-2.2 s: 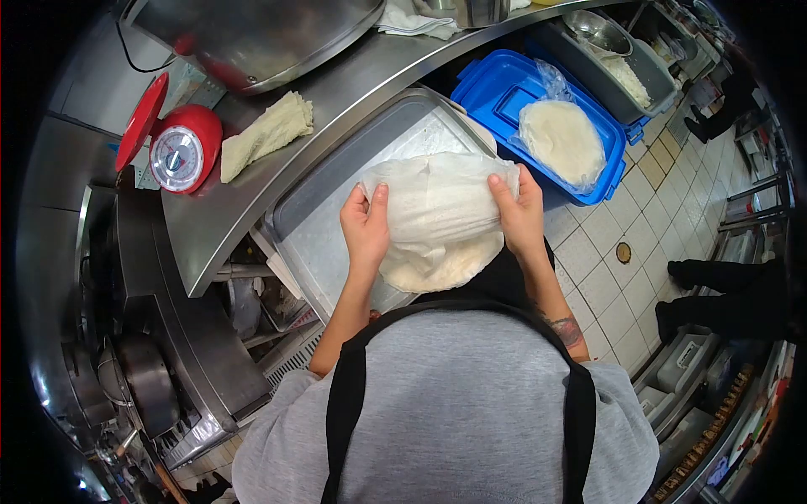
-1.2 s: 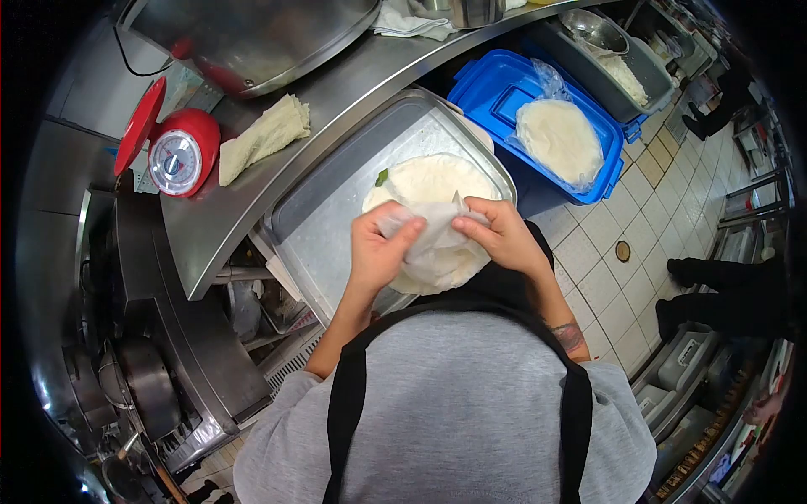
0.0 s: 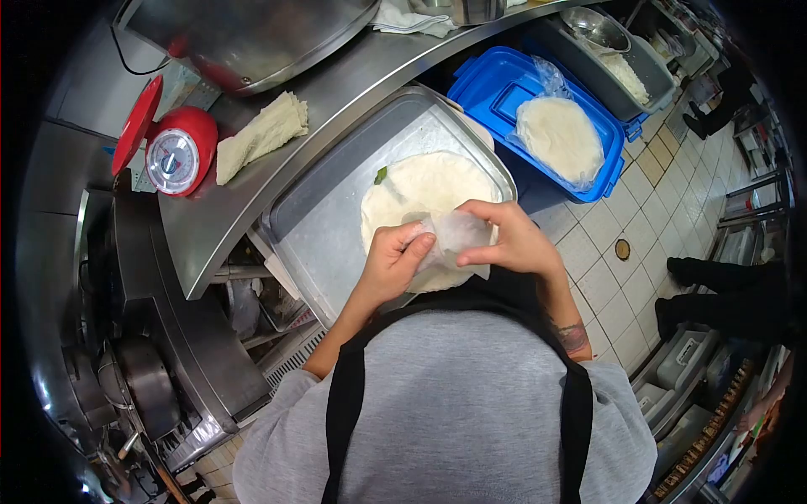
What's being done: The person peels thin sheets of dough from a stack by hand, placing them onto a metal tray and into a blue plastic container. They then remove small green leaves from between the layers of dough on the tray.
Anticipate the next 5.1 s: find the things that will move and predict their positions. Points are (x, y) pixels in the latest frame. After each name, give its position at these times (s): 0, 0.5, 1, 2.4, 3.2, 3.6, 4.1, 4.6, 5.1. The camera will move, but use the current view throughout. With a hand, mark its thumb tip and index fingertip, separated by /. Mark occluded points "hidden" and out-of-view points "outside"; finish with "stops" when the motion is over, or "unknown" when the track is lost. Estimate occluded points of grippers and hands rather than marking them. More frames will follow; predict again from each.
thin translucent dough sheet: (451, 243) (449, 224) (509, 203) (431, 236) (441, 232) (443, 227) (447, 225) (529, 213) (595, 134)
thin translucent dough sheet: (444, 246) (402, 236) (326, 232) (425, 241) (435, 236) (435, 233) (441, 228) (516, 214) (587, 133)
left hand: (430, 235)/(440, 239) (349, 200)/(356, 221) (273, 199)/(291, 215) (365, 213)/(386, 215) (391, 218)/(388, 221) (394, 216)/(377, 205) (391, 210)/(392, 201) (482, 184)/(489, 174) (566, 93)/(567, 92)
right hand: (458, 255)/(457, 227) (498, 189)/(502, 204) (555, 164)/(550, 183) (481, 205)/(482, 214) (496, 211)/(501, 194) (498, 222)/(519, 202) (499, 225)/(501, 219) (575, 216)/(568, 205) (624, 153)/(623, 146)

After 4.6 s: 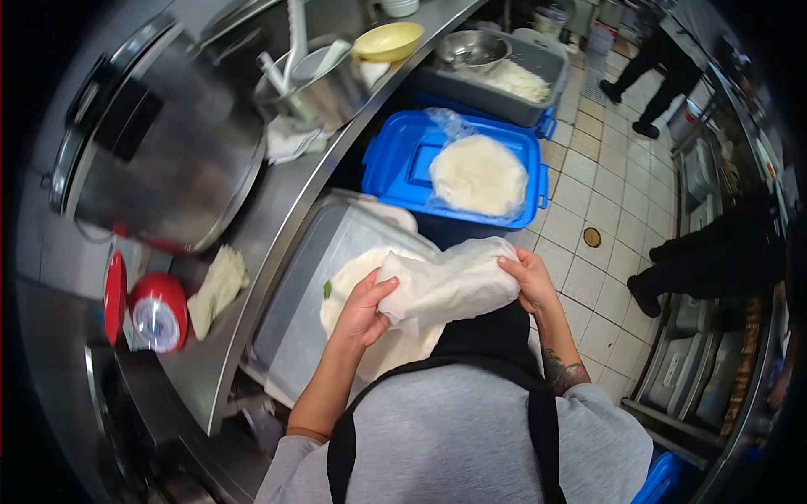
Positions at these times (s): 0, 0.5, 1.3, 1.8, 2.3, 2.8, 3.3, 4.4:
thin translucent dough sheet: (449, 283) (493, 170) (477, 175) (470, 183) stops
thin translucent dough sheet: (441, 287) (490, 168) hidden hidden hidden hidden hidden hidden
thin stack of dough sheets with green leaf: (378, 330) (378, 330) (378, 330) (378, 330) (388, 306) stops
left hand: (396, 279)/(402, 263) (453, 142)/(456, 138) (367, 244)/(364, 238) (343, 338)/(321, 322) (340, 339)/(343, 337) (343, 335)/(348, 327) (357, 336)/(341, 325) (350, 313)/(347, 318)
right hand: (500, 260)/(492, 251) (533, 167)/(531, 159) (514, 188)/(527, 170) (407, 302)/(397, 281) (398, 334)/(382, 308) (357, 342)/(369, 333) (372, 320)/(380, 321) (387, 306)/(391, 307)

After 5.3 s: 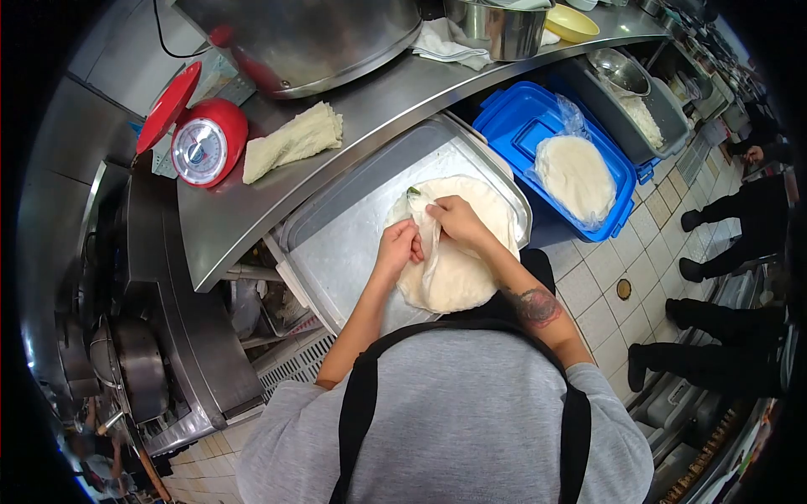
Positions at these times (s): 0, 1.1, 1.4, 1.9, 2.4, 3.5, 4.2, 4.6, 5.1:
thin stack of dough sheets with green leaf: (459, 242) (465, 247) (463, 249) (477, 246) (500, 251) (474, 225) (457, 241) (461, 236) (447, 239)
left hand: (414, 226)/(418, 238) (409, 225)/(408, 228) (428, 228)/(425, 221) (414, 244)/(413, 241) (458, 245)/(454, 232) (404, 218)/(447, 213) (401, 231)/(417, 227) (414, 237)/(421, 238) (394, 222)/(401, 218)
right hand: (427, 207)/(427, 218) (440, 215)/(434, 208) (432, 226)/(437, 225) (486, 221)/(490, 215) (522, 237)/(524, 229) (475, 223)/(457, 196) (446, 269)/(450, 242) (444, 252)/(455, 229) (473, 232)/(480, 225)

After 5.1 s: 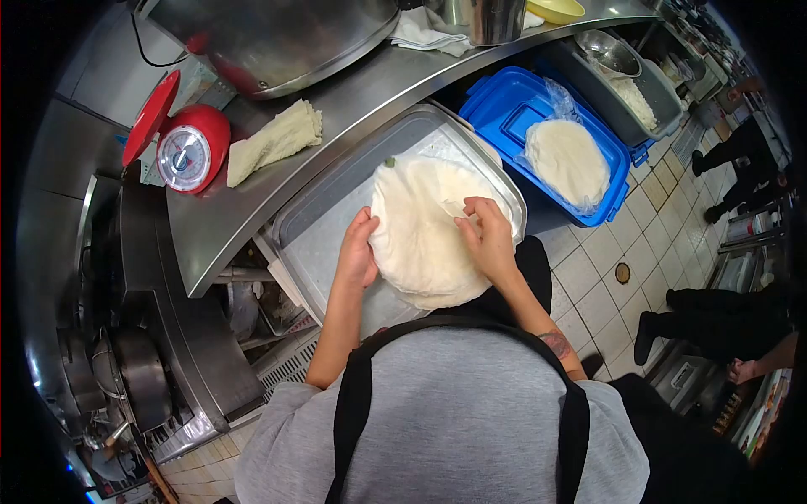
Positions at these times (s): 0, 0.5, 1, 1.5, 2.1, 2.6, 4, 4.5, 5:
thin stack of dough sheets with green leaf: (436, 231) (442, 230) (445, 234) (434, 252) (454, 237) (456, 258) (479, 233) (495, 241) (585, 207)
thin translucent dough sheet: hidden hidden hidden hidden (398, 236) (412, 237) (415, 236) (441, 243) (422, 220)
left hand: (379, 216)/(386, 212) (386, 213)/(363, 200) (425, 224)/(418, 213) (412, 229)/(413, 229) (366, 217)/(370, 216) (409, 219)/(411, 210) (400, 238)/(392, 225) (423, 218)/(425, 224) (348, 189)/(355, 201)
right hand: (460, 222)/(467, 215) (438, 250)/(443, 244) (429, 279)/(432, 267) (434, 229)/(439, 195) (479, 197)/(473, 198) (470, 241)/(456, 234) (502, 218)/(511, 214) (523, 210)/(529, 217) (658, 208)/(640, 184)

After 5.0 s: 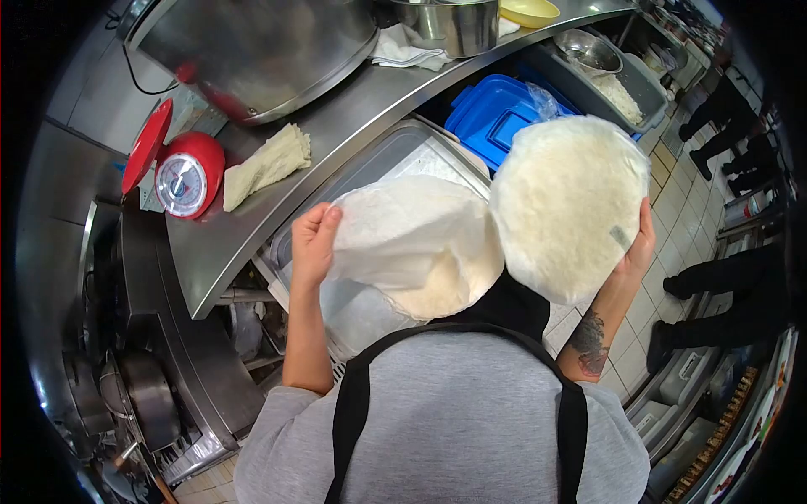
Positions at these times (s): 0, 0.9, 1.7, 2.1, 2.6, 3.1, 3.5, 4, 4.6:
thin stack of dough sheets with green leaf: (570, 208) (583, 294) (582, 293) (579, 291) (577, 292) (575, 300) (574, 291) (578, 295) (577, 302)
thin translucent dough sheet: (410, 233) (602, 152) (548, 168) (547, 168) (553, 165) stops
left hand: (337, 208)/(345, 220) (631, 123)/(631, 131) (529, 138)/(520, 141) (511, 138)/(507, 136) (585, 156)/(586, 144) (593, 170)/(595, 172) (568, 172)/(573, 171) (720, 355)/(730, 424) outside
right hand: (644, 200)/(623, 179) (603, 285)/(596, 282) (596, 286)/(590, 284) (593, 286)/(586, 283) (589, 287)/(583, 287) (584, 294)/(578, 295) (583, 288)/(578, 290) (588, 291)/(583, 292) (594, 295)/(589, 291)

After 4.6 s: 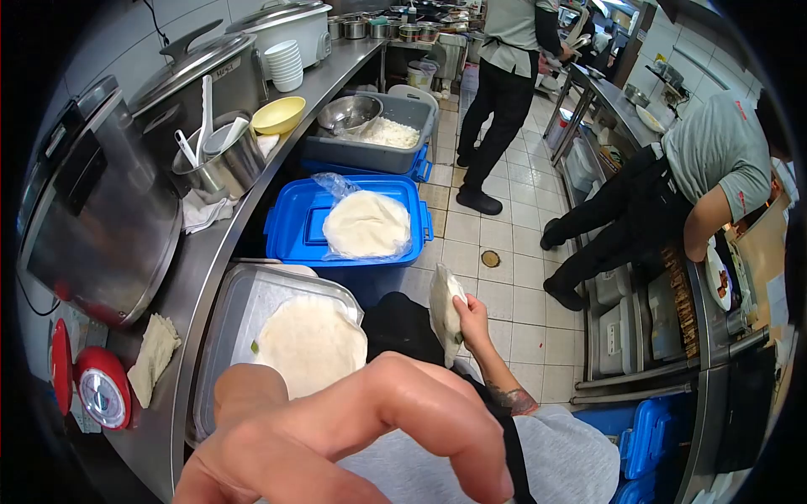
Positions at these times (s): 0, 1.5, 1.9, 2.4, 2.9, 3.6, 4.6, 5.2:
thin stack of dough sheets with green leaf: (446, 314) (302, 332) (307, 350) (303, 344) (302, 342) (302, 352) (307, 373) (309, 372)
left hand: outside (308, 416)/(321, 407) (298, 393)/(298, 383) (315, 385)/(305, 382) (310, 383)/(300, 378) (289, 365)/(282, 358) (283, 389)/(268, 382) (290, 387)/(274, 381)
right hand: (455, 298)/(450, 299) (342, 334)/(335, 328) (353, 345)/(357, 329) (322, 388)/(312, 374) (313, 372)/(315, 366) (299, 367)/(297, 356) (295, 372)/(289, 367) (287, 363)/(291, 359)

